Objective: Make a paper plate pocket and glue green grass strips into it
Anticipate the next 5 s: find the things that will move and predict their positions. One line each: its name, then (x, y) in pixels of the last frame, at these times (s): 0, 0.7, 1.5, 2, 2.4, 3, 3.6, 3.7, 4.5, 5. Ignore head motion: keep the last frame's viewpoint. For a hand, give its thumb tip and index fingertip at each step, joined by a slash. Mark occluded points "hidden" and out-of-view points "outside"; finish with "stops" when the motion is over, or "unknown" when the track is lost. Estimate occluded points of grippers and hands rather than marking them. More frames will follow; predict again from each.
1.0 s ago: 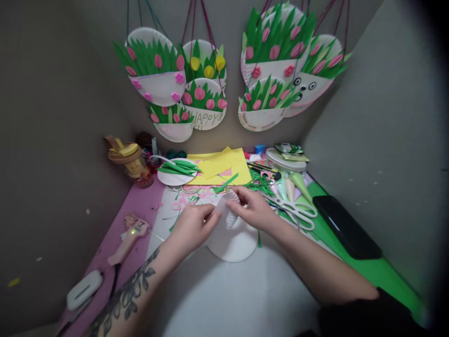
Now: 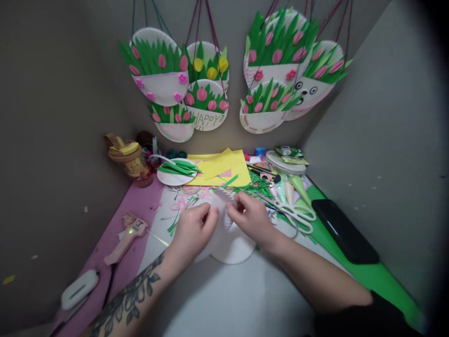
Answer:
white half paper plate: (220, 217) (223, 213) (217, 200) (210, 197) (208, 200) (206, 193) (211, 194) (211, 194) (232, 228) (230, 231)
left hand: (215, 210)/(204, 225) (218, 207)/(209, 221) (222, 207)/(219, 210) (219, 206)/(218, 205) (218, 207)/(217, 211) (208, 205)/(208, 204) (217, 209)/(220, 203) (215, 207)/(220, 202) (217, 246)/(217, 234) (127, 248)/(115, 254)
right hand: (229, 204)/(234, 211) (232, 200)/(235, 202) (235, 196)/(235, 198) (236, 195)/(235, 197) (236, 196)/(234, 196) (235, 199)/(230, 193) (240, 197)/(234, 188) (238, 198)/(232, 188) (229, 214)/(222, 204) (230, 201)/(227, 191)

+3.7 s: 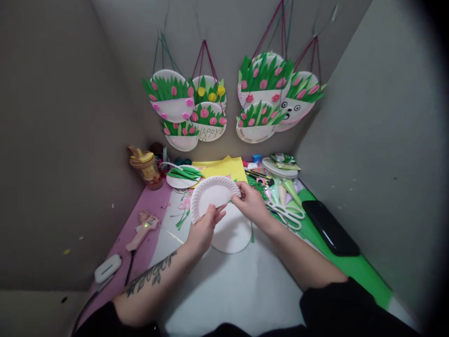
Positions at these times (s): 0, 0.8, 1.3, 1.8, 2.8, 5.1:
white half paper plate: (213, 194) (230, 222) (228, 225) (228, 225) (226, 212) (228, 190)
pink hot glue gun: (144, 227) (144, 227) (146, 225) (222, 214) (258, 211) hidden
left hand: (215, 202)/(220, 199) (217, 232)/(217, 225) (145, 236)/(135, 242) (215, 233)/(212, 227) (215, 208)/(211, 214) (219, 182)/(217, 186)
right hand: (234, 196)/(230, 189) (227, 209)/(222, 202) (229, 200)/(226, 192) (217, 221)/(202, 218) (250, 215)/(243, 217) unknown

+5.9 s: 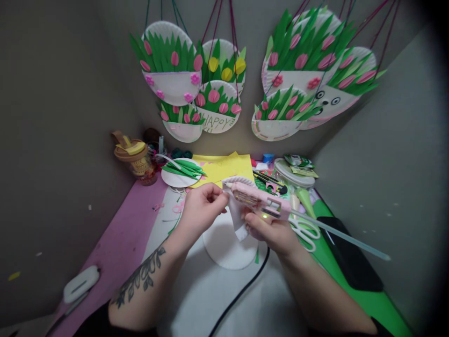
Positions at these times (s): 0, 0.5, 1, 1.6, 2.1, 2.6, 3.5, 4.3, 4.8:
white half paper plate: (236, 208) (236, 205) (235, 202) (234, 196) (232, 194) (230, 191) (230, 192) (231, 191) (227, 188)
pink hot glue gun: (260, 201) (261, 199) (264, 197) (268, 194) stops
left hand: (227, 196)/(224, 202) (227, 196)/(224, 202) (226, 193)/(222, 200) (222, 189)/(217, 197) (217, 187)/(213, 194) (213, 185)/(211, 193) (213, 185)/(211, 194) (212, 185)/(210, 194) (208, 182)/(206, 190)
right hand: (245, 215)/(243, 217) (246, 212)/(246, 216) (247, 208)/(247, 213) (249, 203)/(246, 201) stops

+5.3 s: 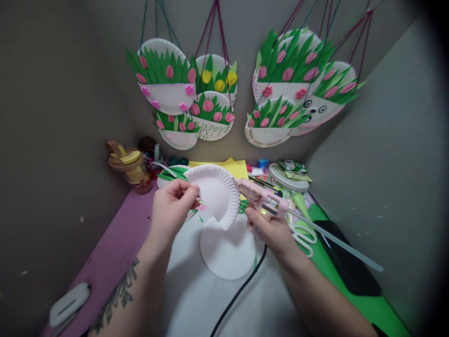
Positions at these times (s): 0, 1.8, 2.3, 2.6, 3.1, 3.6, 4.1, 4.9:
white half paper plate: (217, 192) (194, 178) (192, 177) (190, 175) (186, 173) (181, 171) (178, 170) (133, 159)
pink hot glue gun: (263, 198) hidden (251, 204) (250, 206) (246, 211) (242, 216) (239, 218) (226, 219)
left hand: (196, 187)/(195, 196) (174, 178)/(170, 186) (171, 177)/(167, 185) (170, 177)/(166, 184) (166, 176)/(162, 183) (161, 175)/(157, 182) (158, 174)/(154, 182) (113, 174)/(110, 183)

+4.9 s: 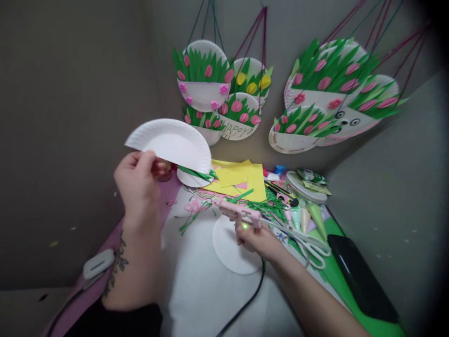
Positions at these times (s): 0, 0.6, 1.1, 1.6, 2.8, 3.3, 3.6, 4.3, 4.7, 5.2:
white half paper plate: (173, 144) (190, 152) (233, 169) (269, 181) (238, 251) stops
pink hot glue gun: (241, 215) (196, 209) (164, 204) stops
left hand: (155, 154)/(153, 162) (162, 160)/(163, 169) (216, 176)/(209, 180) (261, 205)/(255, 202) (216, 220)/(216, 222) (217, 219)/(216, 221) (217, 220)/(216, 221) (217, 235)/(217, 222) stops

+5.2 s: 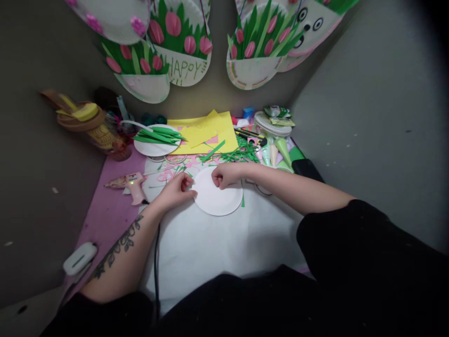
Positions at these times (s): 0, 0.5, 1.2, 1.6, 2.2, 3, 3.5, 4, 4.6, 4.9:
left hand: (195, 193)/(191, 184) (194, 193)/(191, 184) (185, 194)/(190, 184) (185, 194)/(189, 184) (191, 192)/(189, 184) (192, 191)/(190, 184) (217, 200)/(227, 195) (234, 202)/(242, 188) stops
right hand: (224, 187)/(218, 187) (224, 188)/(218, 187) (203, 205)/(194, 198) (202, 204)/(194, 200) (214, 210)/(203, 195) (213, 206)/(203, 191) (268, 169)/(261, 167) (252, 182)/(238, 175) stops

